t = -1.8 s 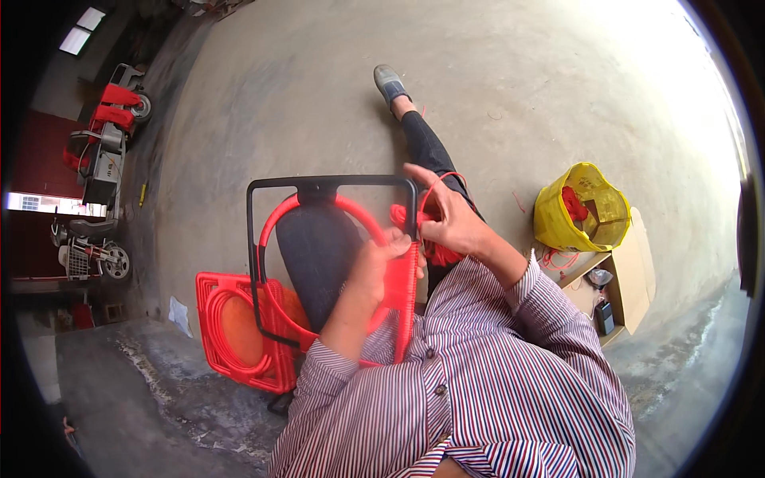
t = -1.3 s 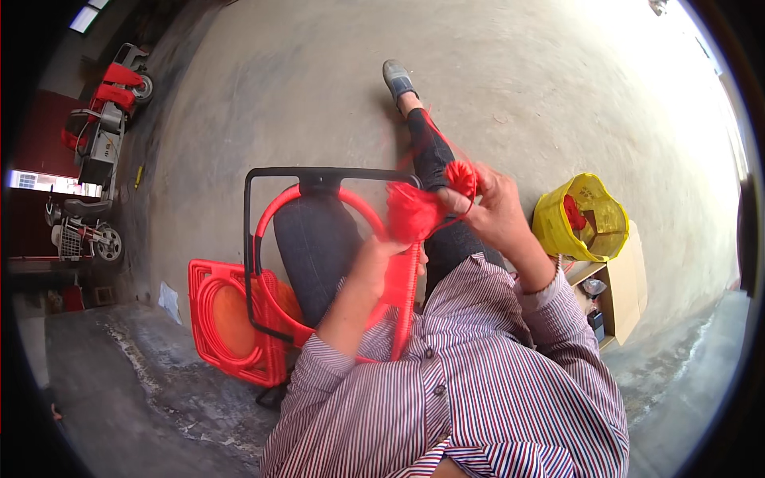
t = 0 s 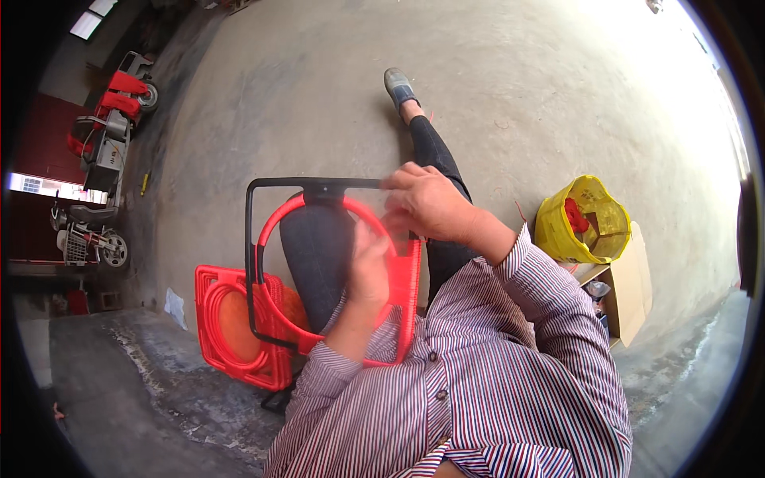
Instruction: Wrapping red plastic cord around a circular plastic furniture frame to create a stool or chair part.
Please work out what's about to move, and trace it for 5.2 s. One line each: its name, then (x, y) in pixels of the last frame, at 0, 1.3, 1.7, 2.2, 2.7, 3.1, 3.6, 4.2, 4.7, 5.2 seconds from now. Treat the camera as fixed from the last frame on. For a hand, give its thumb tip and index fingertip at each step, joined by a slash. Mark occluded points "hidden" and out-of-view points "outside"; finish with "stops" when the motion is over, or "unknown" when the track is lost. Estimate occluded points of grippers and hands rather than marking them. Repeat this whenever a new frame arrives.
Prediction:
bundle of red cord: hidden (459, 244) (534, 223) (430, 242) (415, 187) (562, 242) (515, 236) (401, 192) (421, 210) (445, 211)
left hand: (383, 237)/(371, 203) (405, 234)/(412, 241) (398, 232)/(400, 236) (401, 241)/(398, 248) (410, 239)/(413, 245) (392, 234)/(398, 239) (392, 236)/(401, 231) (366, 229)/(377, 206) (377, 224)/(401, 217) (388, 228)/(406, 228)
right hand: (406, 224)/(399, 201) (443, 243)/(443, 232) (532, 201)/(525, 197) (423, 244)/(409, 194) (424, 193)/(426, 177) (569, 210)/(549, 218) (518, 213)/(508, 214) (431, 187)/(436, 166) (426, 233)/(427, 217) (455, 183)/(447, 187)

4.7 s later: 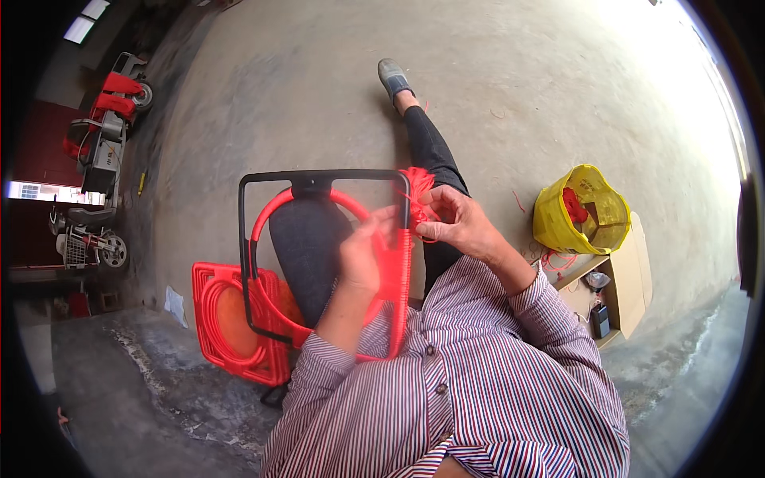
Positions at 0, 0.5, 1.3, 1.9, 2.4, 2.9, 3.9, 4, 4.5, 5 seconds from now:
red and black plastic frame: (325, 263) (328, 261) (330, 259) (332, 263) (335, 262) (356, 202) (438, 196) (444, 202) (441, 214) (440, 227)
bundle of red cord: (416, 201) (441, 202) (597, 231) (471, 254) (478, 278) (525, 252) (523, 243) (523, 239) (463, 194) (437, 188)
left hand: (371, 216)/(396, 209) (383, 220)/(401, 220) (411, 226)/(417, 233) (408, 221)/(422, 226) (409, 225)/(415, 236) (457, 194)/(454, 203) (446, 187)/(437, 186) (451, 194)/(438, 176) (427, 165)/(432, 171) (437, 180)/(430, 192)
right hand: (421, 225)/(423, 208) (450, 173)/(442, 177) (646, 199)/(631, 209) (452, 253)/(454, 242) (461, 284)/(463, 271) (536, 239)/(533, 214) (531, 211)/(512, 206) (530, 208)/(513, 203) (468, 200)/(463, 186) (454, 212)/(456, 182)

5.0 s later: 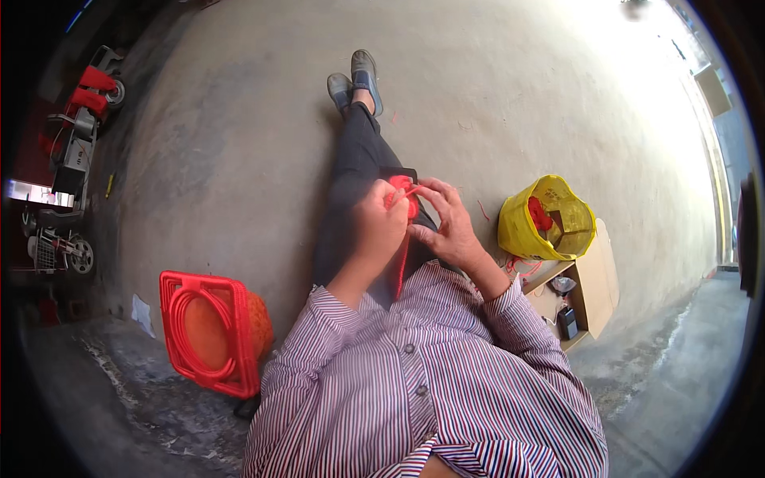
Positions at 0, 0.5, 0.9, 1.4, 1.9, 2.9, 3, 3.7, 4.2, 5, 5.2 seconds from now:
red and black plastic frame: (404, 235) (405, 231) (406, 222) (409, 232) (410, 230) (406, 237) (407, 238) (408, 240) (411, 240) (410, 211) (410, 211)
bundle of red cord: (400, 197) (532, 253) (494, 251) (389, 181) (450, 200) (545, 320) (532, 321) (407, 192) (527, 261) (429, 242) (378, 192)
left hand: (401, 189)/(394, 201) (408, 194)/(396, 187) (422, 237)/(411, 208) (403, 186)/(415, 175) (412, 214)/(409, 194) (415, 221)/(413, 212) (413, 222)/(412, 215) (399, 190)/(392, 192) (408, 202)/(403, 194) (438, 251)/(434, 234) (385, 194)/(390, 189)
right hand: (418, 220)/(420, 191) (535, 251)/(521, 253) (498, 240)/(478, 244) (457, 201)/(444, 190) (451, 219)/(458, 209) (581, 355)/(555, 326) (580, 347)/(550, 321) (424, 228)/(429, 199) (534, 246)/(521, 235) (451, 257)/(429, 245) (471, 206)/(456, 194)

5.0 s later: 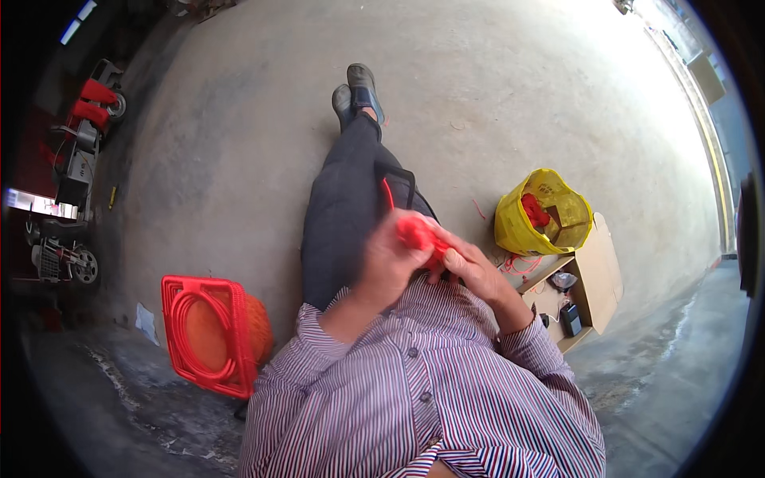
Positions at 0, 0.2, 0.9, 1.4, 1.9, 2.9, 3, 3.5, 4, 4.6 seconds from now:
red and black plastic frame: (400, 206) (400, 206) (407, 235) stops
bundle of red cord: (421, 237) (370, 189) (554, 312) (441, 226) (483, 293) (550, 245) (560, 262) (508, 256) (378, 186) (468, 276)
left hand: (429, 244)/(425, 227) (377, 192)/(382, 186) (416, 233)/(409, 221) (419, 236)/(413, 222) (418, 231)/(413, 212) (400, 182)/(405, 195) (406, 190)/(408, 204) (402, 220)/(397, 218) (387, 185)/(399, 170) (415, 232)/(409, 213)
right hand: (443, 251)/(423, 242) (462, 201)/(448, 191) (585, 299)/(578, 247) (434, 217)/(425, 205) (476, 305)/(481, 287) (572, 247)/(539, 227) (589, 259)/(559, 237) (512, 249)/(501, 248) (461, 198)/(448, 190) (506, 293)/(499, 274)

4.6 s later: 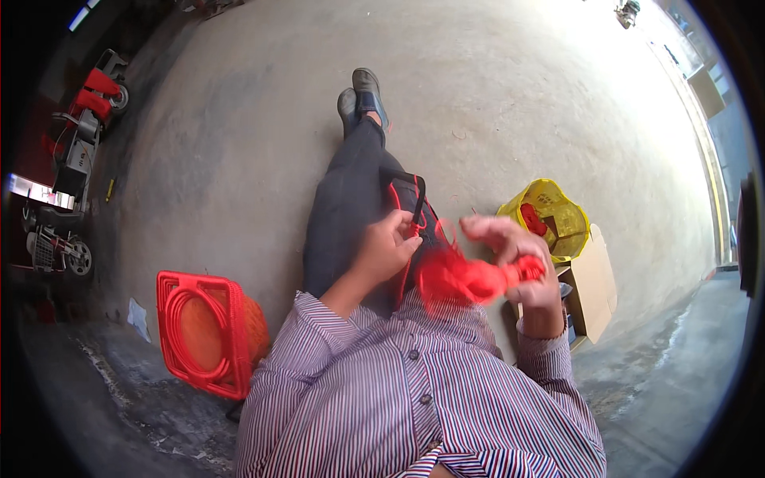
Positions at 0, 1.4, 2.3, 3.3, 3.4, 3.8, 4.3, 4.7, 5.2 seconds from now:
bundle of red cord: (472, 278) (405, 202) (522, 336) (399, 196) (377, 182) (420, 207) (457, 330) (517, 368) (428, 212)
left hand: (417, 237)/(411, 218) (387, 181)/(390, 194) (406, 210)/(411, 207) (383, 190)/(390, 171) (382, 185)/(397, 178) (407, 207)/(407, 197) (419, 232)/(412, 213) (426, 229)/(418, 210) (400, 179)/(398, 186)
right hand: (509, 295)/(502, 277) (421, 222)/(429, 199) (537, 330)/(525, 335) (472, 200)/(447, 189) (437, 200)/(437, 179) (431, 218)/(436, 201) (505, 304)/(476, 291) (561, 390)/(533, 361) (416, 218)/(412, 202)

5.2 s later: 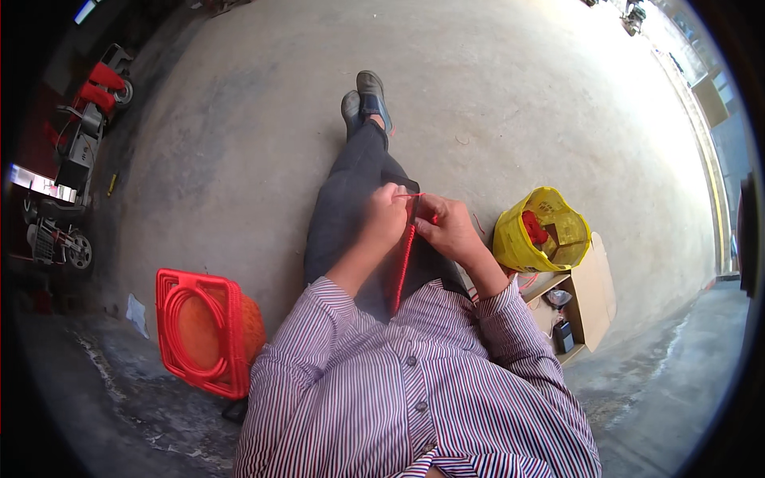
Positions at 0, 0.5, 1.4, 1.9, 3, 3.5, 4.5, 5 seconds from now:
bundle of red cord: (428, 219) (485, 224) (445, 251) (371, 192) (417, 363) (472, 407) (444, 276) (457, 222)
left hand: (401, 185)/(399, 192) (413, 196)/(411, 207) (451, 254)/(452, 232) (403, 204)/(405, 202) (412, 234)/(406, 210) (419, 235)/(413, 214) (423, 239)/(416, 219) (399, 191)/(403, 200)
right hand: (416, 224)/(412, 208) (513, 211)/(498, 207) (459, 249)/(439, 237) (446, 220)/(440, 206) (429, 352)/(412, 339) (514, 384)/(450, 406) (434, 267)/(439, 257) (439, 226)/(439, 211)

